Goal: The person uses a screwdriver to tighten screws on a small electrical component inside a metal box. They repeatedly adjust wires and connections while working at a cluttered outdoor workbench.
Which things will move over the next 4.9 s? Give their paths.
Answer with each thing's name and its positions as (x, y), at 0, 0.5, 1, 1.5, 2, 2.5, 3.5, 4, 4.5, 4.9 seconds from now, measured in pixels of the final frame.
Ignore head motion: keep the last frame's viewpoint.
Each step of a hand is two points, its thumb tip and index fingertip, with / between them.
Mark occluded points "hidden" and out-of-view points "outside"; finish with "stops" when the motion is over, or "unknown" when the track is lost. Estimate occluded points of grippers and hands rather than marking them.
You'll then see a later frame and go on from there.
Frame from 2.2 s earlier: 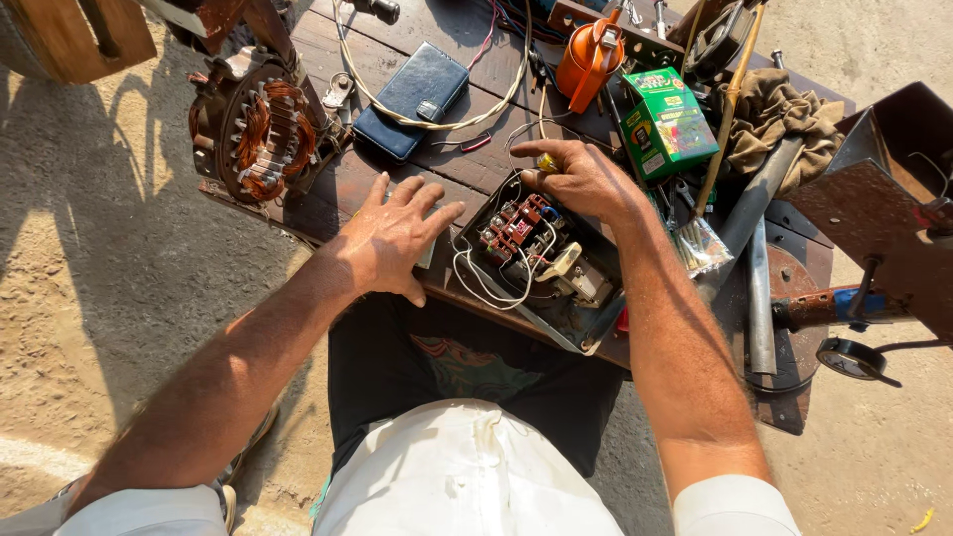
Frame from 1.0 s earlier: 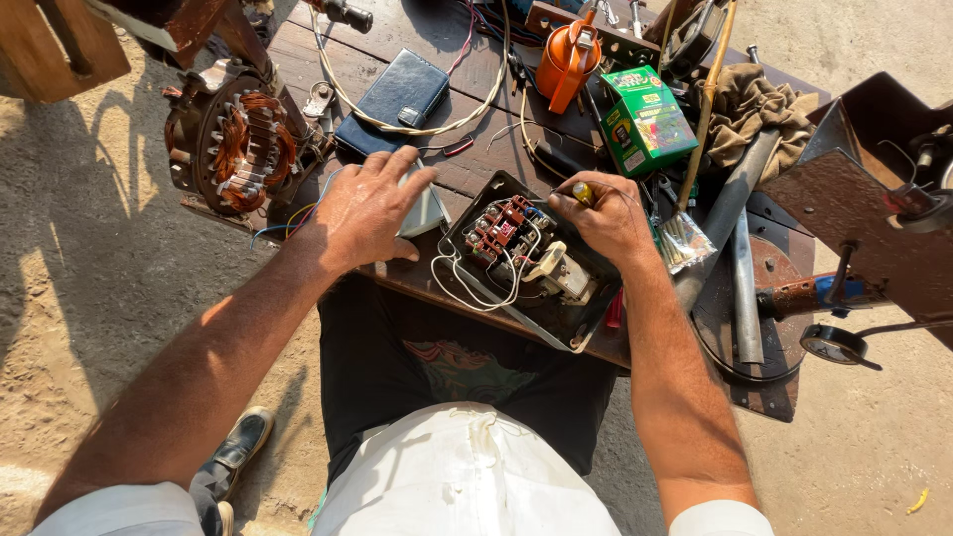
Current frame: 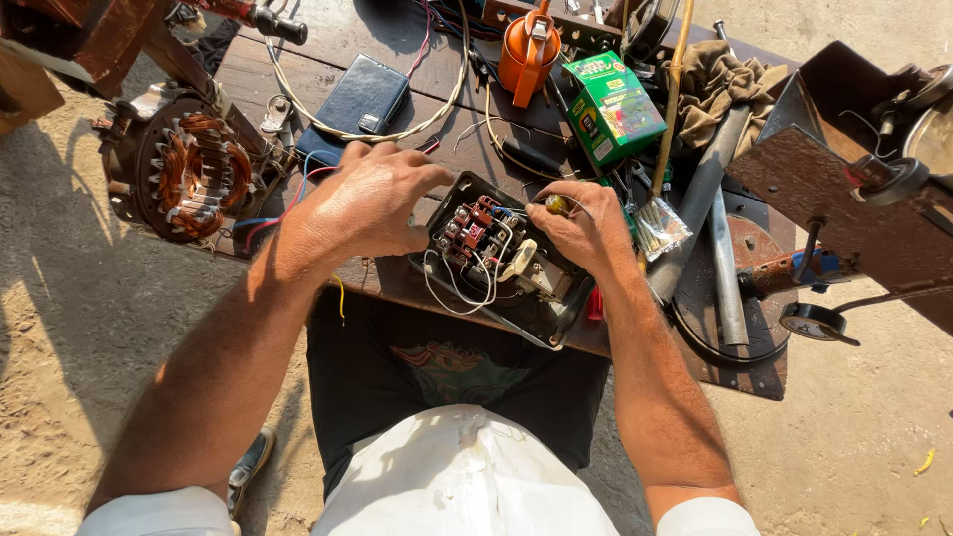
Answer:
yellow-handled screwdriver: (555, 204) (567, 193) (566, 195) (614, 210) (618, 260) (557, 202) (546, 193) (542, 189) (530, 181) (537, 174)
small white device with red, blue and yellow wires: (385, 208) (380, 188) stops
short thin wire piece: (566, 198) (571, 187) (570, 188) (558, 166) (532, 191) (516, 206) (515, 204) (519, 206) (509, 198) (511, 196)
left hand: (408, 245)/(449, 174) (436, 295)/(490, 187) (496, 220)/(519, 130) (522, 167)/(535, 159) (511, 190)/(515, 181) (489, 199)/(500, 192) (499, 210)/(498, 197) (503, 213)/(508, 200) (503, 193)/(499, 187) (506, 191)/(502, 181)
right hand: (529, 210)/(538, 204) (534, 198)/(539, 194) (531, 197)/(533, 191) (604, 182)/(597, 184) (608, 264)/(628, 252) (528, 247)/(543, 224) (547, 226)/(539, 204) (535, 225)/(529, 206) (512, 219)/(519, 199) (514, 217)/(522, 194)

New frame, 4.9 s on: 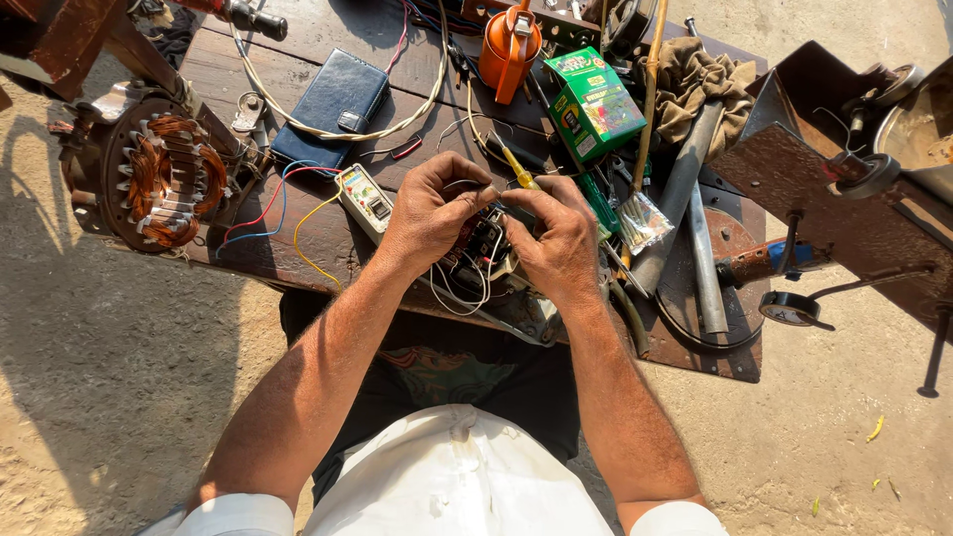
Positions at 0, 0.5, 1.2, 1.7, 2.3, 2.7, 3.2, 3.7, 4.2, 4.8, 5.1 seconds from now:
yellow-handled screwdriver: (523, 176) (531, 177) (521, 192) (513, 186) (522, 179) (508, 164) (524, 176) (501, 174) (510, 175) (510, 181) (513, 173)
left hand: (491, 193)/(487, 183) (497, 199)/(495, 187) (494, 216)/(507, 185) (491, 216)/(498, 201) (491, 207)/(494, 192) (490, 207)/(498, 194) (493, 205)/(497, 192) (491, 205)/(494, 193) (489, 206)/(493, 196) stops
right hand: (501, 220)/(508, 195) (504, 216)/(513, 194) (501, 218)/(505, 207) (506, 215)/(503, 209) (512, 213)/(513, 201) (509, 196)/(511, 199) (504, 212)/(513, 199) (509, 203)/(509, 202) (508, 218)/(512, 204) stops

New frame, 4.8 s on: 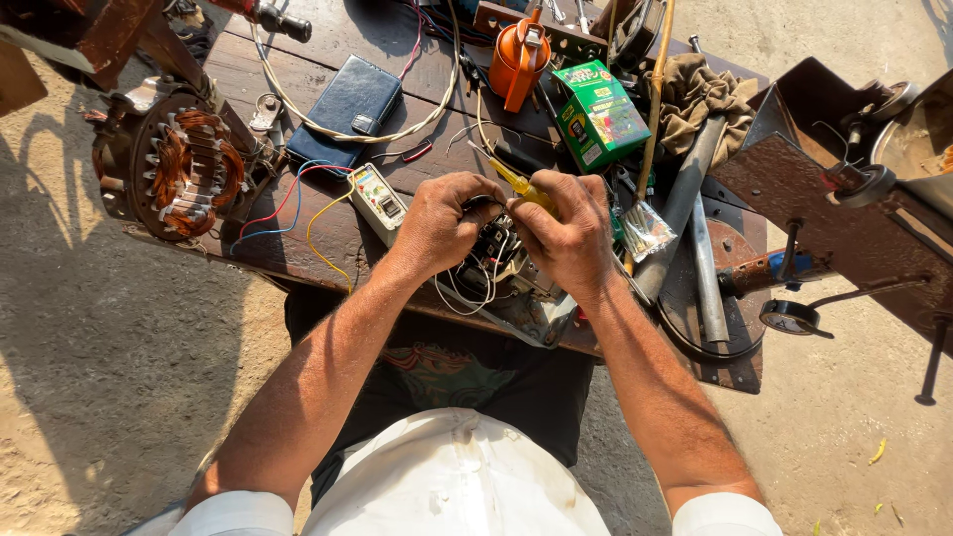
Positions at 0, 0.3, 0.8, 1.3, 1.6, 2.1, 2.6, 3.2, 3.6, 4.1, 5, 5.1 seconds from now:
yellow-handled screwdriver: (520, 185) (522, 177) (580, 190) (567, 229) (570, 235) (567, 236) (561, 233) (560, 229) (555, 231) (565, 225) (548, 222) (540, 218)
left hand: (497, 207)/(503, 198) (492, 210)/(506, 197) (490, 220)/(498, 205) (478, 225)/(494, 208) (478, 223)/(495, 207) (480, 223)/(495, 207) (486, 218)/(496, 207) (481, 227)/(498, 209) stops
right hand: (512, 216)/(516, 205) (512, 221)/(517, 208) (560, 219)/(559, 209) (571, 254)/(577, 210) (579, 255)/(574, 231) (580, 255)/(574, 229) (570, 252)/(564, 228) (570, 246)/(567, 220) (563, 233)/(566, 210) (563, 235)/(565, 205) (548, 228)/(565, 214) (552, 215)/(567, 211)

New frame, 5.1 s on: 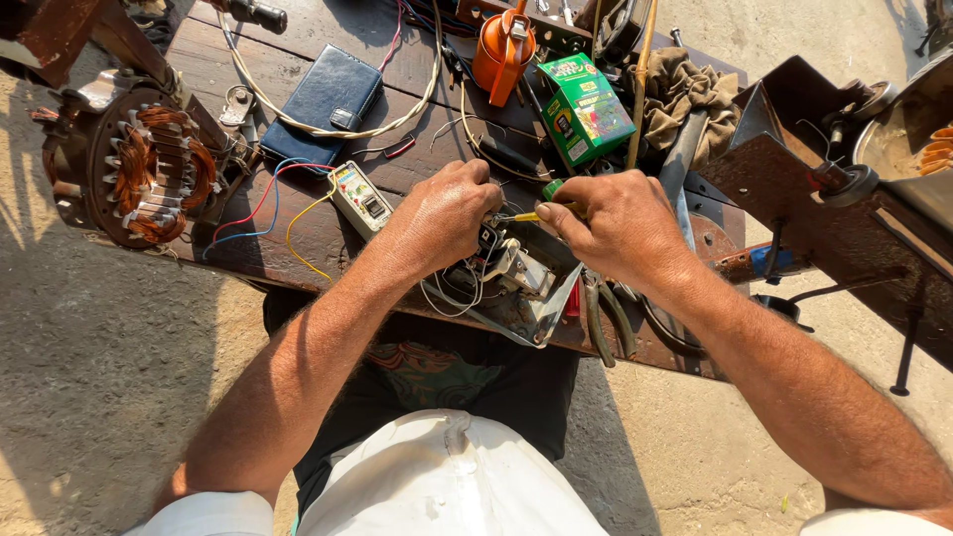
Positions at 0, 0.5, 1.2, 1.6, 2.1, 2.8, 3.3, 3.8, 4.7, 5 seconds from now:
yellow-handled screwdriver: (532, 217) (527, 223) (530, 228) (525, 232) (557, 225) (520, 193) (550, 210) (521, 257) (549, 208) (556, 211)
short thin wire piece: (512, 207) (514, 209) (514, 210) (515, 213) (500, 216) (485, 206) (502, 206) (510, 199) (501, 200) (503, 204)
left hand: (472, 224)/(492, 211) (486, 216)/(498, 207) (485, 219)/(495, 210) (486, 219)/(496, 215) (474, 239)/(483, 219) (466, 267)/(469, 236) (460, 218)/(458, 198) (503, 196)/(513, 175) (492, 195)/(496, 186) (478, 201)/(493, 188)
right hand: (544, 214)/(558, 210) (559, 222)/(569, 207) (558, 234)/(561, 225) (527, 233)/(544, 229) (559, 237)/(569, 219) (499, 210)/(510, 199) (540, 209)/(540, 196) (515, 250)/(517, 232) (510, 217)/(518, 202) (507, 217)/(516, 206)

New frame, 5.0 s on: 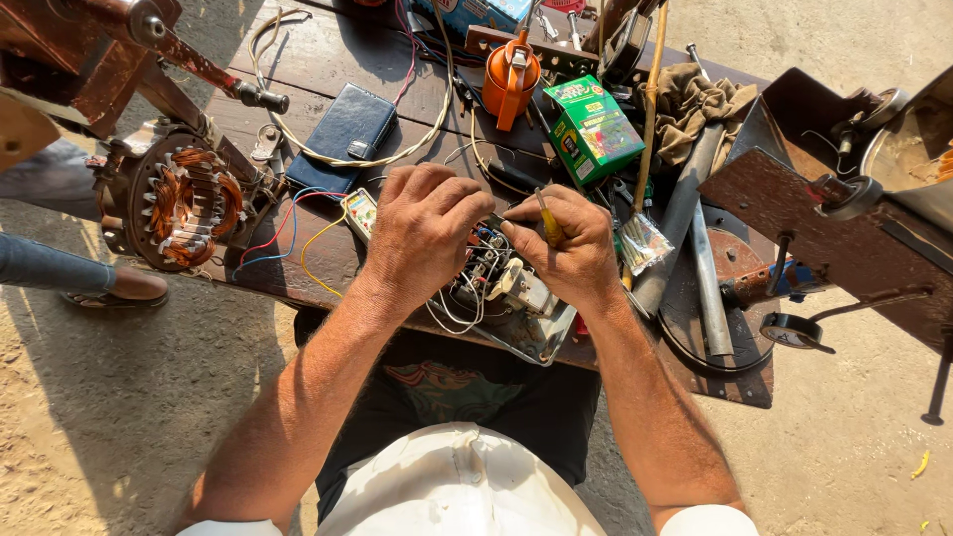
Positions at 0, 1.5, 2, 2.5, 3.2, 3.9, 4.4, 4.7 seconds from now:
yellow-handled screwdriver: (549, 223) (549, 246) (560, 222) (562, 221) (532, 236) (514, 218) (506, 187) (505, 188)
short thin wire piece: (497, 217) (493, 233) (498, 223) (506, 233) (506, 245) (498, 234) hidden hidden
left hand: (472, 216)/(485, 203) (467, 229)/(482, 214) (474, 216)/(479, 207) (504, 270)/(479, 217) (504, 260)/(471, 202) (461, 221)/(459, 190) (496, 213)/(498, 194) (496, 216)/(498, 201)
right hand: (500, 231)/(509, 220) (497, 247)/(502, 232) (512, 236)/(512, 223) (517, 229)/(525, 223) (514, 245)/(527, 246) (528, 233)/(522, 217) (489, 204)/(491, 167) (488, 199)/(491, 172)

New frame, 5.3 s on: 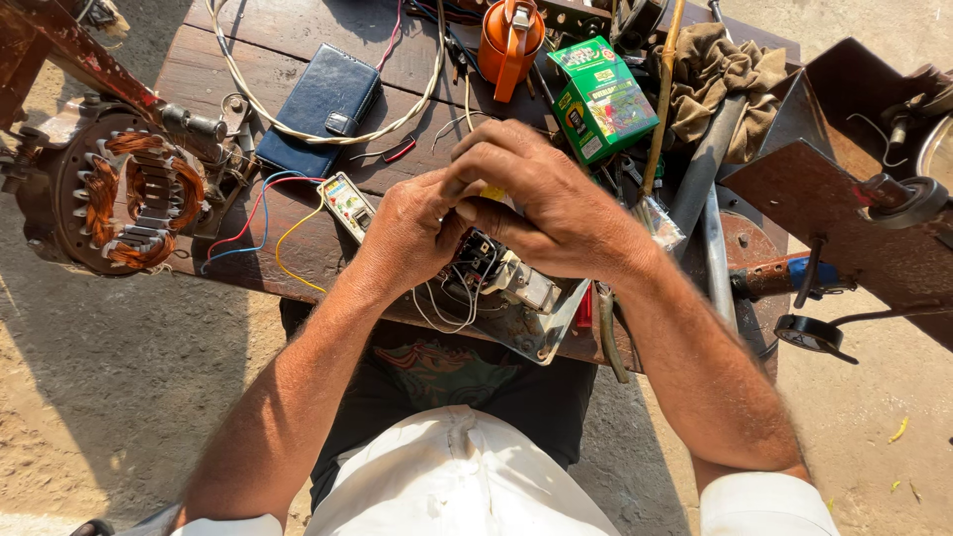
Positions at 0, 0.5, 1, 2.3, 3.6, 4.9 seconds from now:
yellow-handled screwdriver: (493, 194) (487, 192) (481, 191) hidden (514, 162) (491, 187)
left hand: (479, 209)/(487, 185) (477, 217)/(477, 200) (476, 212)/(485, 188) (489, 217)/(488, 197) (493, 201)/(497, 184) (493, 212)/(502, 172)
right hand: (457, 217)/(450, 191) (481, 207)/(470, 189) (485, 207)/(463, 151) (516, 202)/(492, 166) (500, 226)/(477, 193) (523, 243)/(533, 238)

